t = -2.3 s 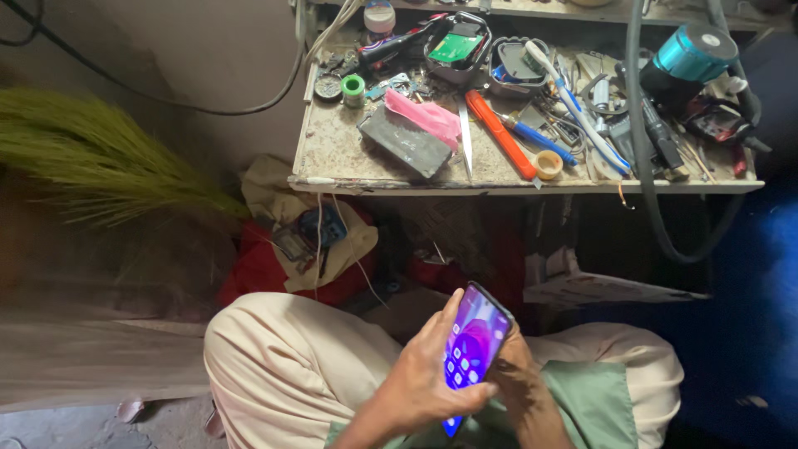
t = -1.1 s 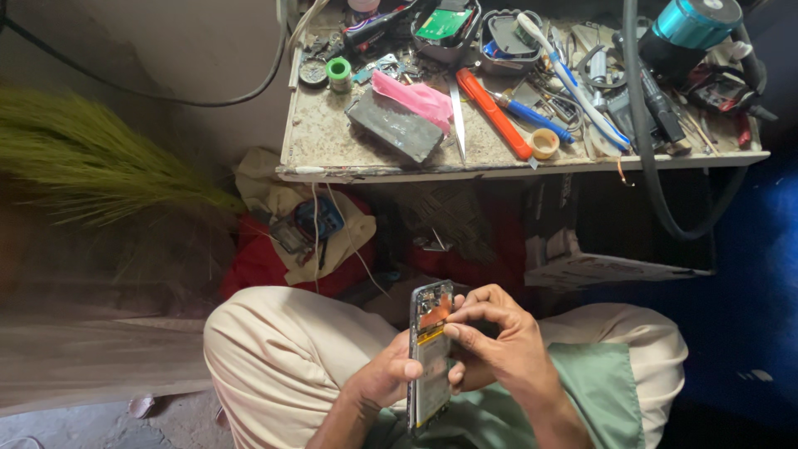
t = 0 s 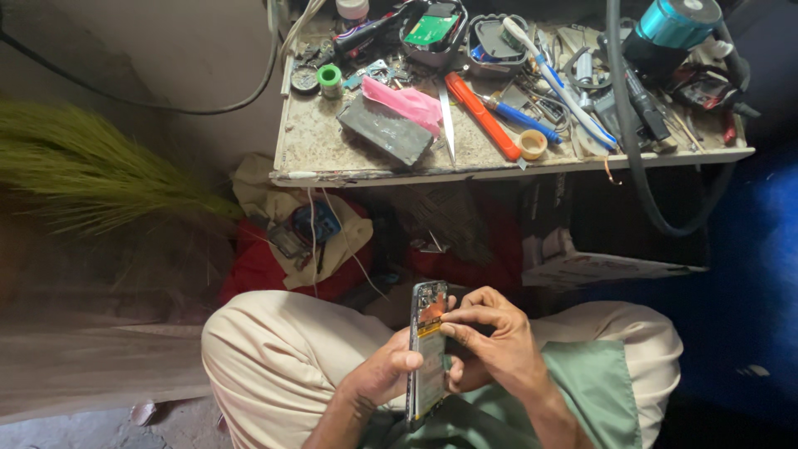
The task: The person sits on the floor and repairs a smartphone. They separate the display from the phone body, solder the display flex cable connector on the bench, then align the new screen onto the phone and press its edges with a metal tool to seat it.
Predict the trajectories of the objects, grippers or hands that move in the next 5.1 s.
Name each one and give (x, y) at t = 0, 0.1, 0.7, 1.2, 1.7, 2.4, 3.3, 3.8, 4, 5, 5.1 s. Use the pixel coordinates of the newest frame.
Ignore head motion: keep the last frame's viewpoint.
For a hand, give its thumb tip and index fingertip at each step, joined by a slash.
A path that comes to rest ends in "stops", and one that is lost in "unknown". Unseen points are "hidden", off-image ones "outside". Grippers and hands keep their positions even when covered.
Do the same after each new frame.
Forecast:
phone body frame: (428, 353) (426, 353) (430, 352) (430, 354) (428, 353) (409, 321) (383, 321) (386, 322) (393, 325) (396, 316) (399, 315)
white and yellow phone battery: (430, 368) (429, 368) (433, 364) (433, 365) (431, 365) (416, 337) (530, 138) (493, 110) stops
left hand: (412, 356)/(458, 319) (414, 356)/(459, 324) (429, 379)/(455, 302) (423, 385)/(445, 312) (423, 383)/(450, 316) (418, 345)/(420, 275) (338, 299)/(423, 278) (344, 295)/(411, 269) (366, 312)/(417, 298) (377, 326)/(413, 275) (379, 323)/(414, 281)
right hand: (445, 335)/(445, 318) (446, 334)/(446, 317) (448, 333)/(446, 327) (445, 332)/(447, 328) (446, 330)/(446, 332) (434, 343)/(438, 327) (540, 153)/(556, 126) (470, 191)/(477, 169) (396, 306)/(398, 273) (404, 313)/(411, 286) (405, 313)/(414, 286)

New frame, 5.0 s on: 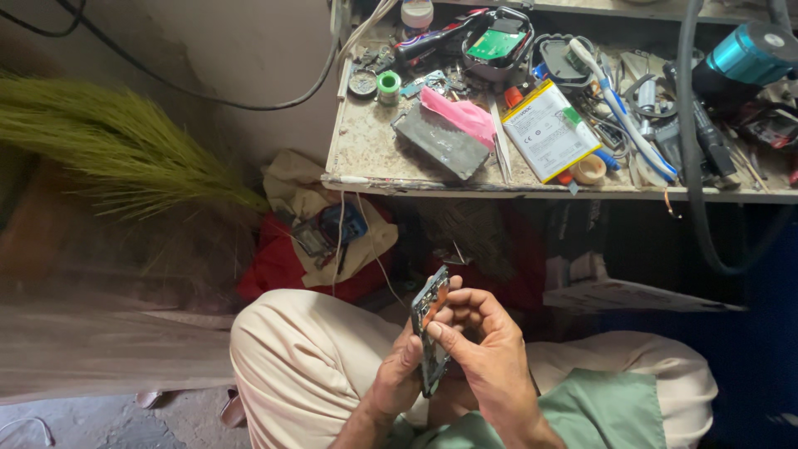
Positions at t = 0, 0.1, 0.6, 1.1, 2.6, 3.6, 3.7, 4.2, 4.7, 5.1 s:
phone body frame: (431, 331) (433, 329) (433, 330) (408, 313) (518, 223) (636, 93) stops
phone display with orange flex cable: hidden hidden hidden hidden (413, 340) (432, 345) (440, 345) (454, 316) (435, 298) (436, 299)
white tape strip: hidden hidden hidden hidden (418, 396) (410, 411) (412, 410) (437, 383) (439, 366) (440, 366)
left hand: (411, 339)/(447, 289) (412, 335)/(446, 295) (407, 337)/(450, 291) (373, 308)/(415, 268) (387, 303)/(429, 288) (391, 280)/(461, 294) (404, 276)/(472, 296) (454, 339)/(464, 295) (434, 318)/(440, 277) (437, 321)/(438, 275)
right hand: (435, 327)/(444, 300) (436, 327)/(446, 300) (435, 328)/(446, 301) (430, 368)/(449, 326) (509, 304)/(552, 262) (570, 212)/(611, 183) (518, 272)/(542, 227) (521, 312)/(533, 289) (461, 367)/(467, 348) (461, 361)/(467, 349)

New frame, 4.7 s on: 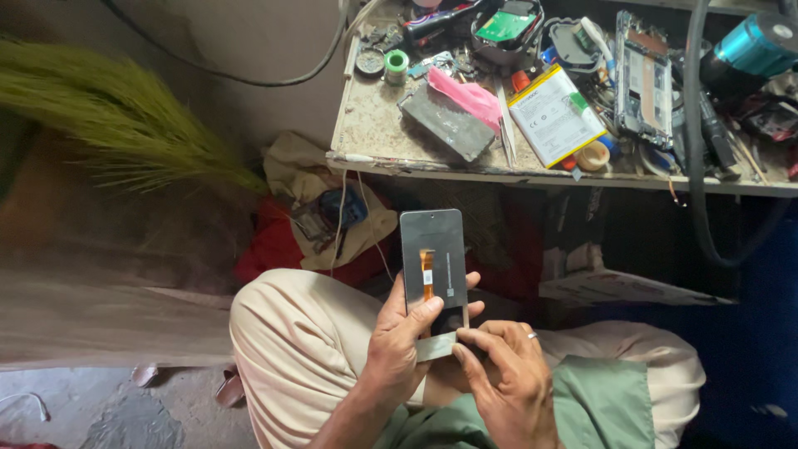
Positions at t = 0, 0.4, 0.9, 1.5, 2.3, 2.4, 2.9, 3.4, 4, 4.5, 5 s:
phone display with orange flex cable: (435, 281) (436, 282) (433, 278) (434, 278) (423, 275) (421, 276) (420, 273) (425, 275) (442, 283) (446, 282) (450, 283)
white tape strip: (436, 347) (437, 347) (436, 345) (436, 347) (432, 343) (431, 344) (430, 342) (432, 346) (424, 359) (421, 362) (422, 366)
left hand: (434, 299)/(441, 260) (436, 303)/(439, 258) (434, 302)/(437, 259) (435, 304)/(433, 258) (424, 293)/(423, 258) (422, 292)/(422, 257) (421, 293)/(421, 255) (425, 300)/(427, 256) (435, 305)/(448, 269) (436, 304)/(451, 266) (443, 305)/(457, 271)
right hand: (458, 349)/(465, 330) (459, 342)/(465, 332) (457, 339)/(466, 328) (456, 339)/(467, 330) (448, 347)/(464, 341) (447, 348)/(462, 344) (446, 348)/(459, 342) (446, 350)/(457, 329) (439, 361)/(440, 344) (438, 361)/(441, 337) (435, 368)/(435, 357)

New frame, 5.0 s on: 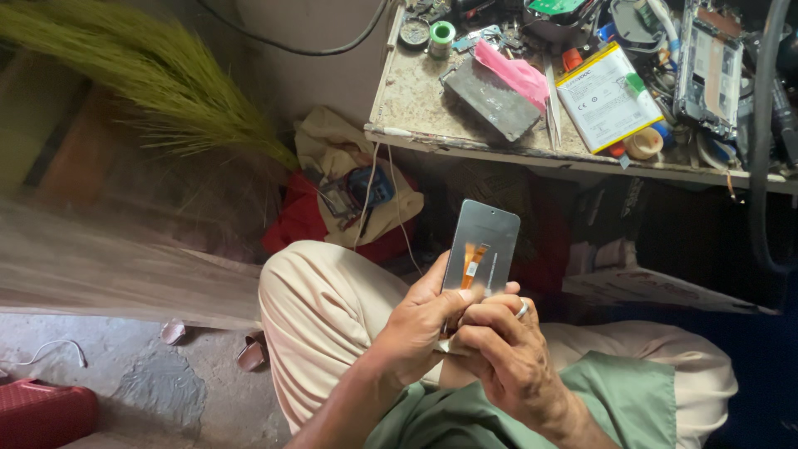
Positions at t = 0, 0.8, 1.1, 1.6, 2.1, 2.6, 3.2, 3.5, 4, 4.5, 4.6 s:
phone display with orange flex cable: (479, 267) (478, 275) (474, 275) (463, 275) (455, 292) (462, 294) (450, 195) (352, 138) (407, 120) stops
white tape strip: (445, 347) (460, 360) (467, 367) (504, 369) (559, 243) (617, 111) stops
dark grey rectangular block: (490, 100) (490, 100) (490, 100) (490, 100) (490, 100) (490, 100) (490, 100) (486, 99) (516, 78) stops
pink cloth: (512, 72) (512, 72) (512, 72) (512, 72) (512, 72) (512, 72) (512, 72) (503, 74) (536, 55) stops
left hand: (470, 288)/(486, 256) (468, 295)/(486, 256) (462, 292)/(483, 251) (448, 288)/(472, 248) (443, 306)/(460, 259) (443, 287)/(478, 266) (392, 222)/(403, 202) (312, 174)/(324, 161) (369, 137)/(363, 114) (341, 150)/(333, 132) (329, 166)/(319, 144)
right hand: (457, 350)/(459, 339) (468, 370)/(473, 367) (477, 380)/(481, 377) (511, 357)/(515, 351) (618, 106)/(629, 100) (578, 194)/(600, 166) (545, 164)/(547, 133) (490, 127)/(526, 55) (514, 107)/(553, 54) (624, 136)/(665, 104) (675, 130)/(709, 110)

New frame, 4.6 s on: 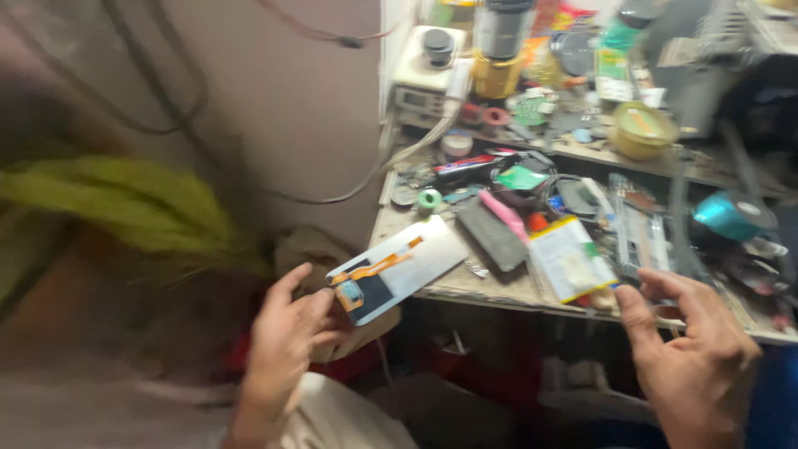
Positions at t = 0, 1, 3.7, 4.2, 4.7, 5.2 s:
metal tweezers: hidden (332, 351) hidden hidden hidden (299, 340)
blue-handled soldering iron: hidden hidden hidden outside (553, 388) (469, 333)
left hand: (319, 300)/(308, 272) (322, 380)/(319, 361) unknown
right hand: (626, 290)/(649, 275) (562, 278)/(582, 286) (528, 411)/(525, 381) outside (519, 370)/(555, 374) (449, 333)/(455, 305)

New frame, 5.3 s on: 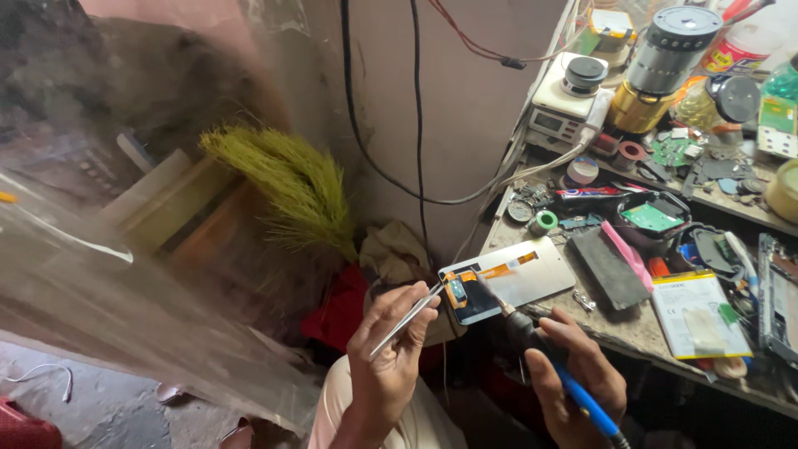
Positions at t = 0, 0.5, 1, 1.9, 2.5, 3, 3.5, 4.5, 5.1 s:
metal tweezers: (407, 319) (435, 335) (443, 338) (445, 334) (444, 335) (432, 323) (435, 324) (456, 335) (458, 337)
blue-handled soldering iron: (549, 358) (521, 359) (511, 354) (505, 352) (506, 352) (518, 328) (528, 344) (525, 350) (523, 350)
left hand: (429, 312)/(426, 286) (436, 324)/(443, 293) (431, 331)/(450, 296) (436, 331)/(449, 296) (438, 326)/(449, 295) (442, 314)/(443, 291) (446, 314)/(447, 293) (449, 332)/(464, 296) (449, 334)/(462, 297)
right hand: (533, 355)/(547, 327) (508, 359)/(517, 332) (500, 361)/(503, 331) (491, 361)/(491, 334) (492, 357)/(493, 331) (501, 326)/(508, 302) (517, 346)/(525, 317) (516, 351)/(517, 327) (512, 351)/(514, 329)

